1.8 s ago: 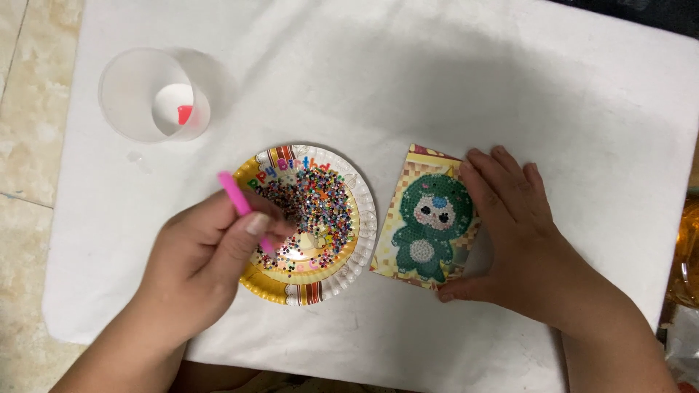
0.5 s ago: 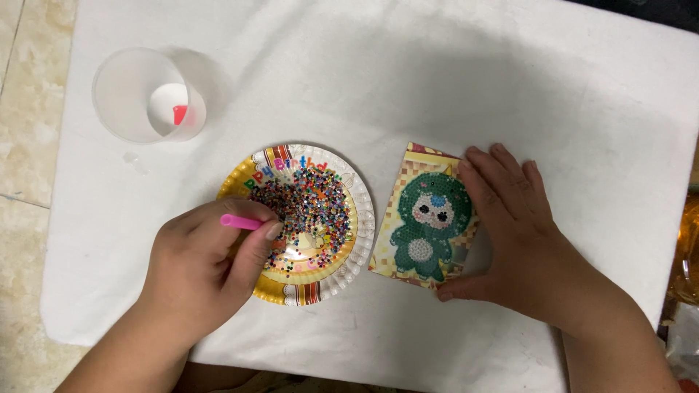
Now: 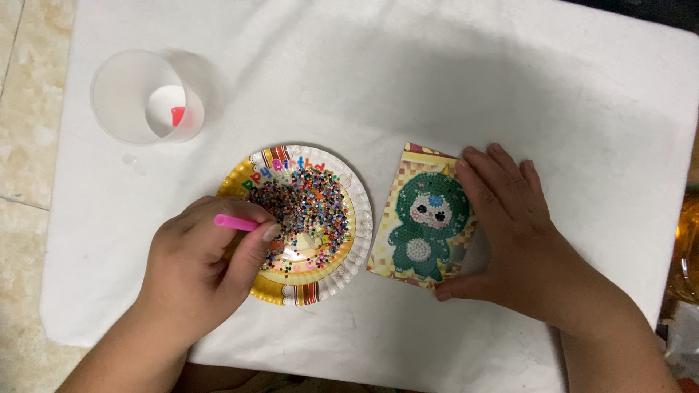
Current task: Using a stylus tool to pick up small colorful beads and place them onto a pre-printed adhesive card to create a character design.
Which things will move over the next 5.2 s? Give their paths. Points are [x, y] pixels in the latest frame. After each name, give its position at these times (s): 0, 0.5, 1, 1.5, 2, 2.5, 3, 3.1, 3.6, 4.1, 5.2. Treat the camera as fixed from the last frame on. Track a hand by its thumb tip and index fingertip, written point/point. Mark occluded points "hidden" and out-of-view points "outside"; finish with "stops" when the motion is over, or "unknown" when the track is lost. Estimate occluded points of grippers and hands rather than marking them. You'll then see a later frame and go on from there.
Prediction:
pink stylus pen: [241, 224] [246, 225] [318, 251] [443, 218] [441, 214] [447, 216] [179, 178] [155, 189] [200, 179] [278, 217] [290, 217]
left hand: [267, 226]/[265, 228] [269, 229]/[265, 227] [347, 263]/[346, 249] [461, 232]/[451, 218] [457, 226]/[449, 217] [462, 230]/[450, 216] [177, 163]/[200, 165] [159, 186]/[179, 191] [210, 171]/[232, 205] [280, 242]/[312, 214] [290, 240]/[301, 216]

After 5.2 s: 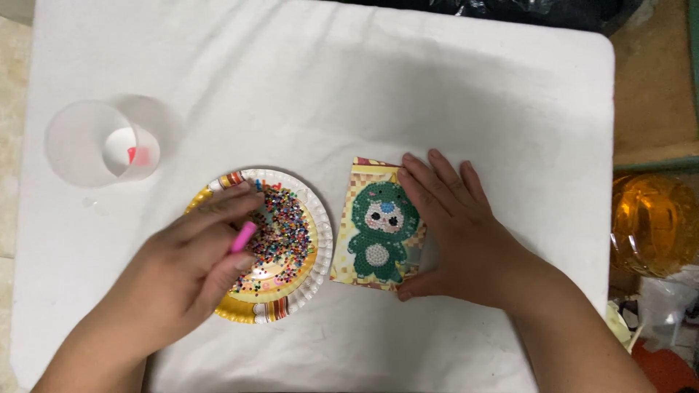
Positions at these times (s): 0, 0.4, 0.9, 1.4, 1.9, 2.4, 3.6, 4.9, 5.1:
pink stylus pen: [244, 237] [254, 252] [137, 239] [157, 222] [208, 250] [209, 251] [224, 263] [390, 216] [390, 216]
left hand: [245, 257]/[255, 234] [251, 269]/[264, 255] [141, 247]/[174, 270] [169, 223]/[186, 226] [232, 256]/[224, 260] [232, 257]/[224, 261] [246, 268]/[236, 267] [406, 227]/[393, 217] [408, 228]/[393, 216]

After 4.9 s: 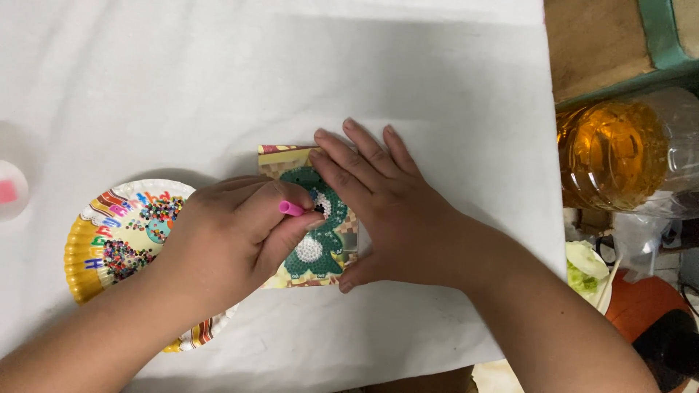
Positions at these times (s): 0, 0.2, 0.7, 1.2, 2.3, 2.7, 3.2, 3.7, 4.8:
pink stylus pen: [295, 210] [295, 208] [292, 205] outside outside [90, 233] [108, 232] [123, 225] [300, 218]
left hand: [316, 218]/[300, 209] [318, 219]/[300, 208] [316, 215]/[300, 207] outside [28, 224]/[74, 210] [113, 235]/[122, 223] [131, 240]/[141, 232] [156, 233]/[152, 226] [317, 229]/[307, 216]

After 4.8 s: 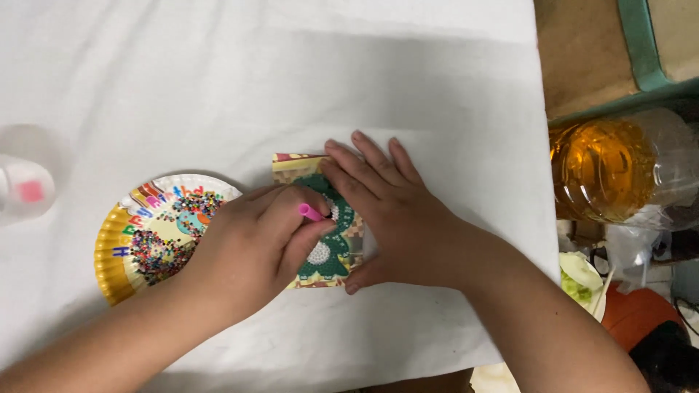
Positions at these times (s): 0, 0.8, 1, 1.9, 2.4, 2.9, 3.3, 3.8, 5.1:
pink stylus pen: [312, 213] [312, 215] [300, 213] outside [1, 216] [99, 229] [159, 241] [123, 225] [143, 234]
left hand: [327, 223]/[318, 211] [325, 222]/[318, 214] [317, 224]/[310, 215] [17, 209]/[3, 206] [51, 211]/[36, 207] [129, 232]/[138, 237] [174, 253]/[186, 257] [148, 233]/[169, 238] [172, 241]/[170, 245]
right hand: [344, 295]/[324, 166] [342, 295]/[322, 167] [342, 296]/[322, 166] [343, 298]/[309, 185] [345, 295]/[317, 165] stops

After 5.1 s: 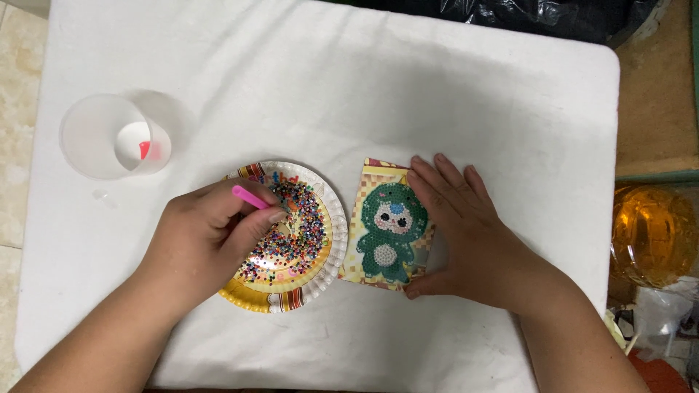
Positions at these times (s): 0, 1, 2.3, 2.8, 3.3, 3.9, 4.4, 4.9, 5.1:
pink stylus pen: [255, 200] [250, 197] [252, 205] [252, 205] [257, 206] [259, 207] [245, 202] [243, 204] [237, 201]
left hand: [276, 211]/[273, 215] [274, 214]/[270, 212] [272, 215]/[269, 214] [272, 216]/[267, 215] [276, 217]/[271, 218] [281, 217]/[275, 217] [269, 215]/[268, 222] [260, 216]/[267, 223] [257, 214]/[259, 214]

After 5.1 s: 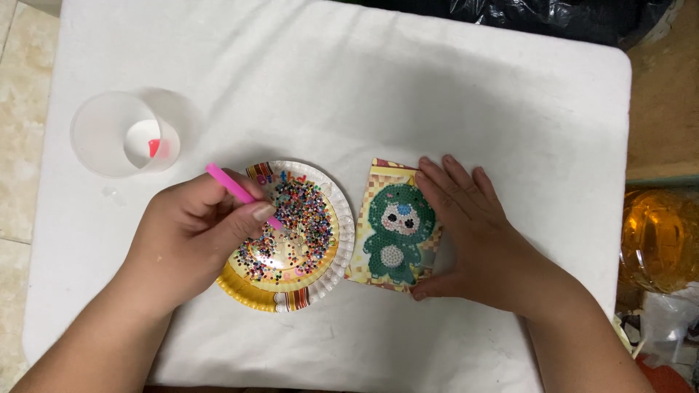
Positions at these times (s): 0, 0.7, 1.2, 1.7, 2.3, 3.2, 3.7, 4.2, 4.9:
pink stylus pen: [245, 198] [278, 226] [267, 219] [258, 210] [259, 216] [247, 224] [223, 195] [205, 174] [255, 177]
birthday paper plate of colorful beads: [281, 236] [281, 236] [281, 236] [281, 236] [281, 236] [292, 249] [292, 249] [271, 227] [273, 227]
left hand: [265, 211]/[266, 211] [297, 245]/[298, 246] [281, 222]/[297, 226] [269, 212]/[290, 206] [271, 225]/[298, 206] [257, 229]/[286, 218] [237, 195]/[256, 205] [221, 176]/[230, 193] [276, 182]/[278, 183]
right hand: [411, 298]/[415, 173] [412, 299]/[415, 174] [413, 297]/[415, 173] [413, 298]/[416, 173] [412, 296]/[415, 173] [415, 297]/[417, 173] [414, 297]/[416, 172] [425, 298]/[419, 172] [430, 297]/[418, 174]

